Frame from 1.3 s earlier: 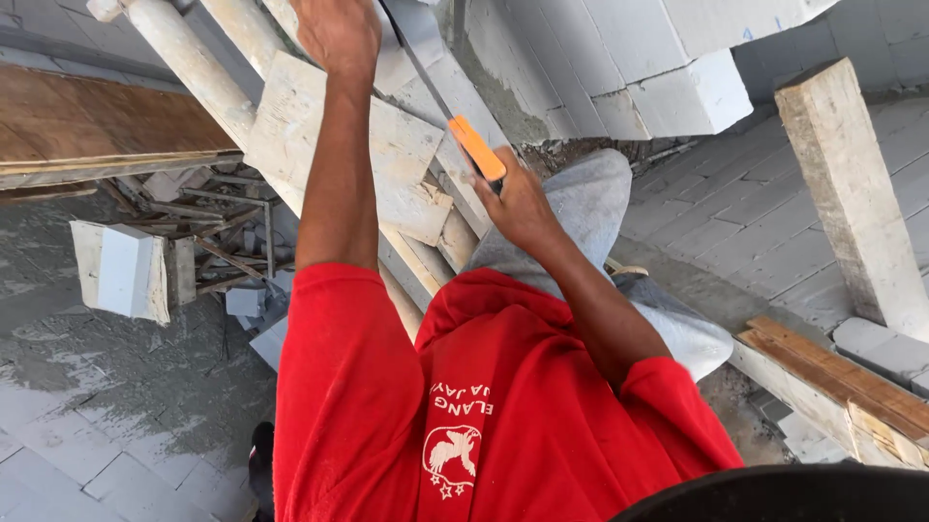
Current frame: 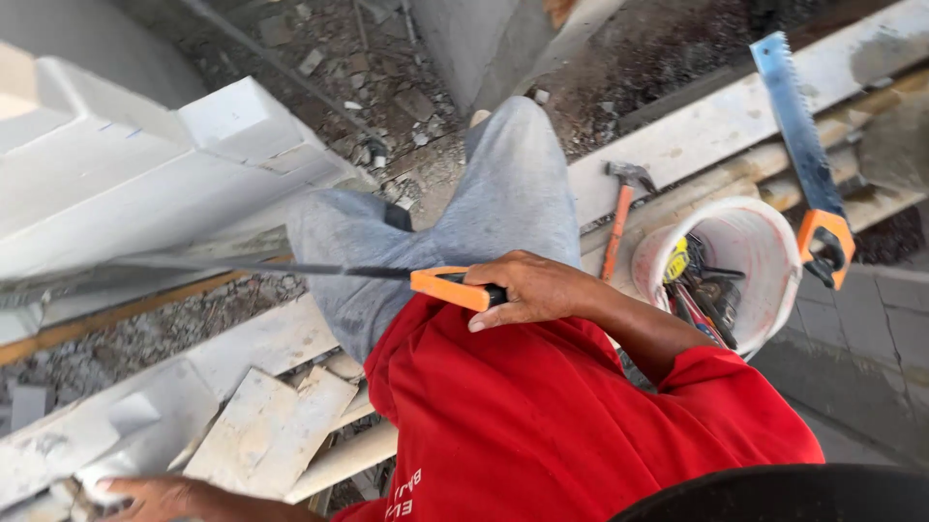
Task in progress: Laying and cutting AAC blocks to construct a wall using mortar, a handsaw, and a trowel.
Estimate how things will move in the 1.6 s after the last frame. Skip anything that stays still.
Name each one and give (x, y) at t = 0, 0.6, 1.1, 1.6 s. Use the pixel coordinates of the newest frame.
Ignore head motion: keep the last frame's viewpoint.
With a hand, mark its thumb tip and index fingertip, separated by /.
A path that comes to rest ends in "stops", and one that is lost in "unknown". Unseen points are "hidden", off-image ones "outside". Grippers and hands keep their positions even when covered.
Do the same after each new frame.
handsaw with orange handle: (341, 271) (345, 421) (258, 497) (259, 452)
right hand: (477, 335)/(475, 299) (443, 381)/(406, 361) (342, 438)/(334, 438) (358, 361)/(336, 344)

